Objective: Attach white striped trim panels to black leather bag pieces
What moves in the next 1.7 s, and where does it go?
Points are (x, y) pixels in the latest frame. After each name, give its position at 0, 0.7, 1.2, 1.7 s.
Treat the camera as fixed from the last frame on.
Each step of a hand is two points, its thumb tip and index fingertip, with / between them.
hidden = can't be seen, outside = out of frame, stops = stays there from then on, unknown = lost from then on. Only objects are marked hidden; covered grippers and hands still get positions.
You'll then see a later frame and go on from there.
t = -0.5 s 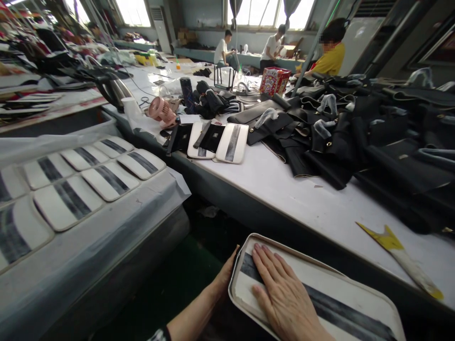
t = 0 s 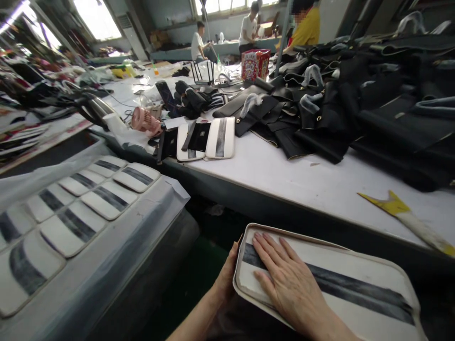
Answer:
white trim panel with dark stripe: (323, 282) (335, 290) stops
black leather bag body: (313, 303) (325, 317) stops
left hand: (237, 242)/(255, 237) (242, 254)/(241, 271) (246, 248)/(238, 267) (242, 249)/(245, 260)

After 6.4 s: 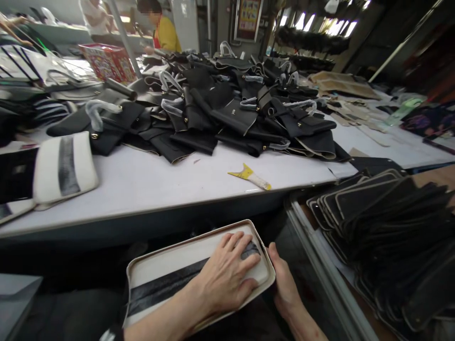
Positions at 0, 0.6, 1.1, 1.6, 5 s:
white trim panel with dark stripe: (193, 275) (190, 273) (187, 275) (191, 274) (200, 264)
black leather bag body: (203, 294) (199, 290) (198, 297) (197, 299) (199, 239)
left hand: (259, 284)/(260, 261) (260, 283)/(258, 258) (256, 283)/(257, 250) (258, 276)/(259, 251) (230, 251)/(234, 227)
right hand: (267, 243)/(253, 244) (263, 251)/(260, 243) (263, 261)/(257, 244) (258, 248)/(262, 255) (200, 216)/(206, 227)

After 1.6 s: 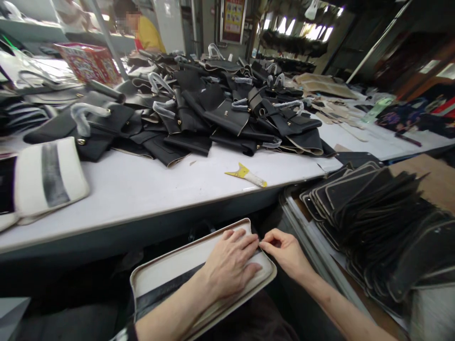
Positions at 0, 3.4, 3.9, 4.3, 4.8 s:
white trim panel with dark stripe: (198, 275) (206, 265) (208, 277) (203, 282) (204, 281)
black leather bag body: (206, 298) (201, 241) (212, 294) (206, 301) (205, 301)
left hand: (263, 269)/(262, 246) (234, 249)/(235, 226) (197, 253)/(204, 240) (170, 265)/(173, 256) (169, 261)/(176, 252)
right hand: (260, 243)/(265, 249) (200, 218)/(207, 228) (196, 213)/(205, 232) (192, 226)/(206, 237) (191, 229)/(204, 240)

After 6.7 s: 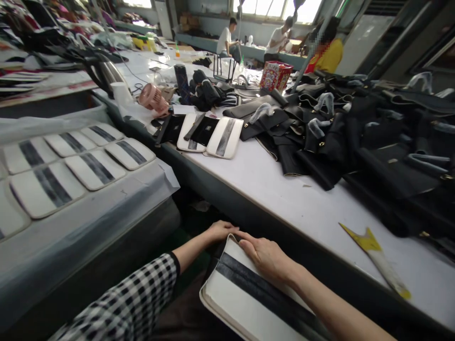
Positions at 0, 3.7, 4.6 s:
white trim panel with dark stripe: (259, 294) (268, 297) (280, 306)
black leather bag body: (252, 308) (280, 275) (289, 278)
left hand: (244, 224)/(241, 231) outside outside
right hand: (243, 240)/(235, 232) outside outside

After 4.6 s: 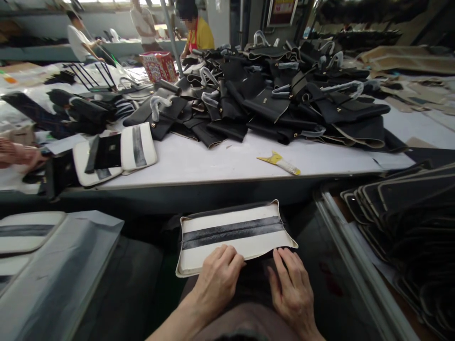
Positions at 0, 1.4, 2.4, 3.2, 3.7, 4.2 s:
white trim panel with dark stripe: (233, 233) (231, 235) (232, 231) (227, 234) (232, 230) (244, 225)
black leather bag body: (231, 213) (226, 212) (231, 261) (235, 257) (231, 210) (227, 210)
left hand: (240, 262)/(241, 268) (206, 273)/(212, 274) (200, 268)/(198, 267) (186, 271)/(183, 271) (205, 254)/(213, 228) (243, 229)/(259, 218)
right hand: (272, 270)/(274, 252) (232, 269)/(222, 269) (221, 283)/(215, 265) (205, 288)/(198, 267) (237, 261)/(231, 255) (280, 164)/(282, 158)

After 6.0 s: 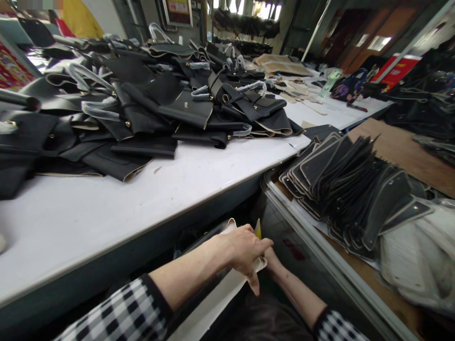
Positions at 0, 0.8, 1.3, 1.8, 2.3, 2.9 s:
white trim panel with dark stripe: (217, 289) (211, 297) (204, 293) (201, 286) stops
black leather bag body: (199, 265) (188, 270) (186, 266) (185, 260) stops
yellow scraper tool with taped handle: hidden (279, 277) (276, 276) (271, 276) (270, 273) (268, 277)
left hand: (261, 295)/(273, 251) (263, 298)/(259, 261) (263, 296)/(261, 260) (256, 289)/(259, 256) (255, 287)/(257, 255) (249, 273)/(256, 258)

